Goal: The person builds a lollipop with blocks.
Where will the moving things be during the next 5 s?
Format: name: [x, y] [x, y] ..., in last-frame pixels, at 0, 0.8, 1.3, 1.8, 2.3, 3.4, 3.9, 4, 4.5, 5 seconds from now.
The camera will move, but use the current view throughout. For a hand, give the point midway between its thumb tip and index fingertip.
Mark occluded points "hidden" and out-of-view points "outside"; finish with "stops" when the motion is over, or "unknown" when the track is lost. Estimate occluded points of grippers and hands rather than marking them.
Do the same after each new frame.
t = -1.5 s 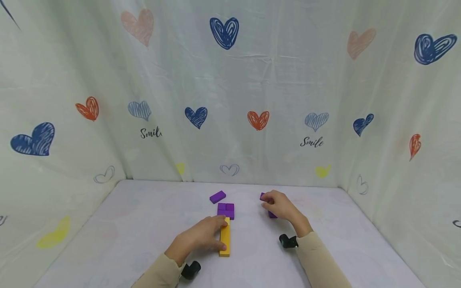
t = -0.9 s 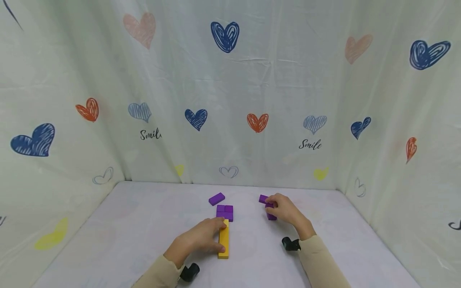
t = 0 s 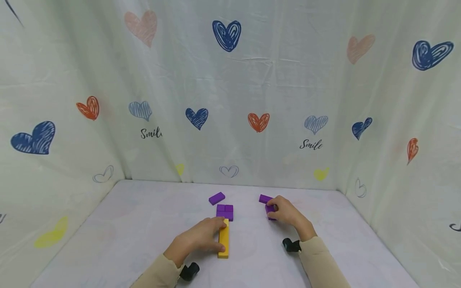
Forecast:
purple rectangular block: [271, 212] [266, 213] [261, 212] [248, 210] [242, 208] [238, 207] stops
right hand: [266, 213] [264, 214] [259, 214] [245, 212] [238, 211] [235, 208] stops

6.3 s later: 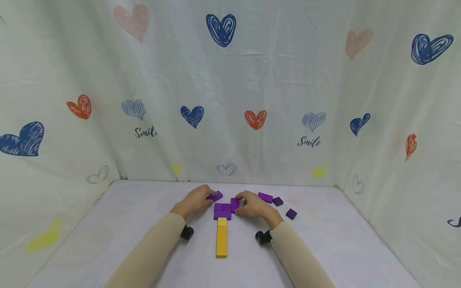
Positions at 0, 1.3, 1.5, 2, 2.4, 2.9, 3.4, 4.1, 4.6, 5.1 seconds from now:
purple rectangular block: [215, 197] [211, 204] stops
right hand: [233, 207] [233, 207] [233, 207] [233, 207] [233, 207] [233, 207] [233, 207] [248, 205] [269, 203] [282, 209]

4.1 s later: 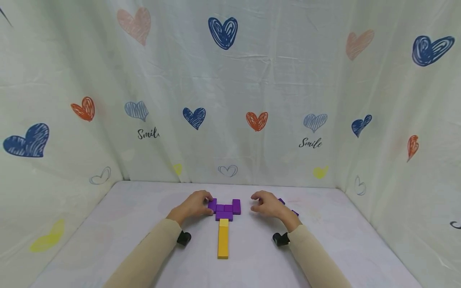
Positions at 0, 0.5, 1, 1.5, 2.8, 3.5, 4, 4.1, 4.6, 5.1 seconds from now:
dark purple square block: [295, 214] [295, 214] [295, 214] [292, 213] [291, 215] [268, 214] [249, 201] [248, 200] [244, 196] [234, 193]
right hand: [250, 206] [270, 204] [283, 210] [288, 215] [289, 217] [265, 216] [247, 204] [245, 202] [242, 197] [232, 194]

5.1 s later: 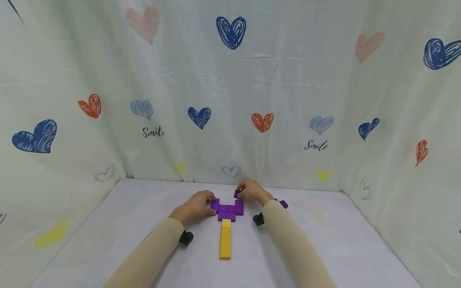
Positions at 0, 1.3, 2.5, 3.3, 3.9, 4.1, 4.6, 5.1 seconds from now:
dark purple square block: [238, 194] [224, 201] stops
right hand: [235, 195] [222, 201] [220, 202] [221, 201] [237, 201] [248, 202] [274, 202] [283, 207]

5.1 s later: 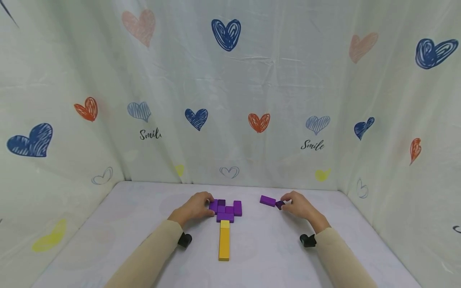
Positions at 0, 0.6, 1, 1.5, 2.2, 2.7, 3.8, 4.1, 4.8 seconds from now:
dark purple square block: [279, 205] [279, 204] [279, 205] [277, 210] [255, 208] [246, 199] [229, 197] [229, 198] [229, 202]
right hand: [281, 207] [279, 208] [280, 207] [278, 212] [254, 209] [244, 200] [226, 198] [225, 199] [225, 202]

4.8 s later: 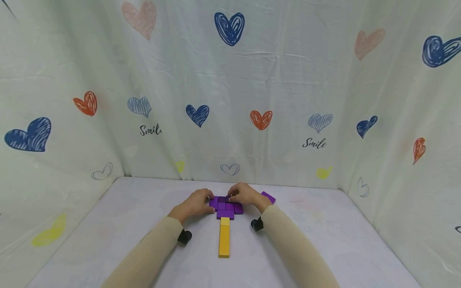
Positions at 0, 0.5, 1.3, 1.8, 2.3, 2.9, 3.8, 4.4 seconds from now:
purple rectangular block: [268, 197] [268, 197] [268, 197] [268, 197] [268, 197] [268, 197] [267, 198] [256, 195]
right hand: [225, 200] [226, 199] [235, 207] [235, 207] [234, 207] [256, 197] [266, 199] [254, 196]

